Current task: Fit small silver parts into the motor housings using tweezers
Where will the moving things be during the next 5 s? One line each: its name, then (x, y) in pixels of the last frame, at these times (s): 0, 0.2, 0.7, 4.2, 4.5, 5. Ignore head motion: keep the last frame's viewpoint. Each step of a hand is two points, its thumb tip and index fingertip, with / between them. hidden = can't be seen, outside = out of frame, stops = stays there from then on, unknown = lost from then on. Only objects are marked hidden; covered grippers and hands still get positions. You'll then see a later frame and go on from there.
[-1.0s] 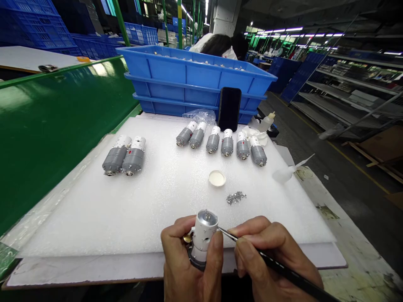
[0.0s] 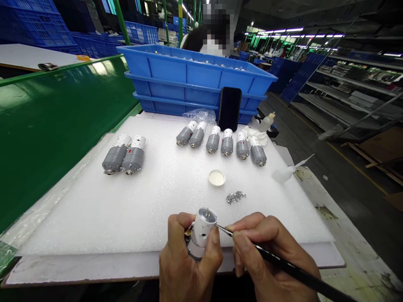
white and grey motor housing: (202, 234) (203, 233) (214, 262) (207, 231) (203, 232) (200, 234)
tweezers with black-handled brush: (283, 265) (282, 263) (284, 268) (301, 253) (285, 265) (293, 243)
left hand: (210, 223)/(199, 226) (210, 218)/(203, 230) (214, 216)/(240, 271) (234, 222)/(217, 221) (229, 221)/(215, 223) (229, 227)/(215, 230)
right hand: (236, 235)/(242, 249) (234, 235)/(241, 245) (240, 249)/(252, 251) (252, 229)/(263, 235) (246, 243)/(257, 251) (246, 234)/(259, 241)

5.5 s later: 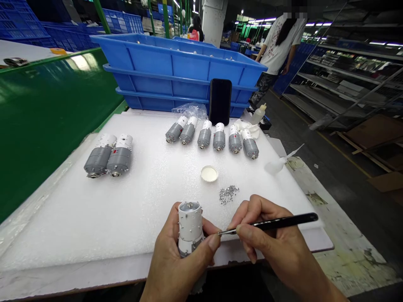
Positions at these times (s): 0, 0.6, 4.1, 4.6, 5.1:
tweezers with black-handled brush: (269, 225) (264, 221) (279, 246) (280, 248) (274, 261)
right hand: (236, 228)/(245, 233) (236, 224)/(242, 229) (220, 215)/(228, 239) (220, 219)/(228, 240) (218, 227)/(224, 248)

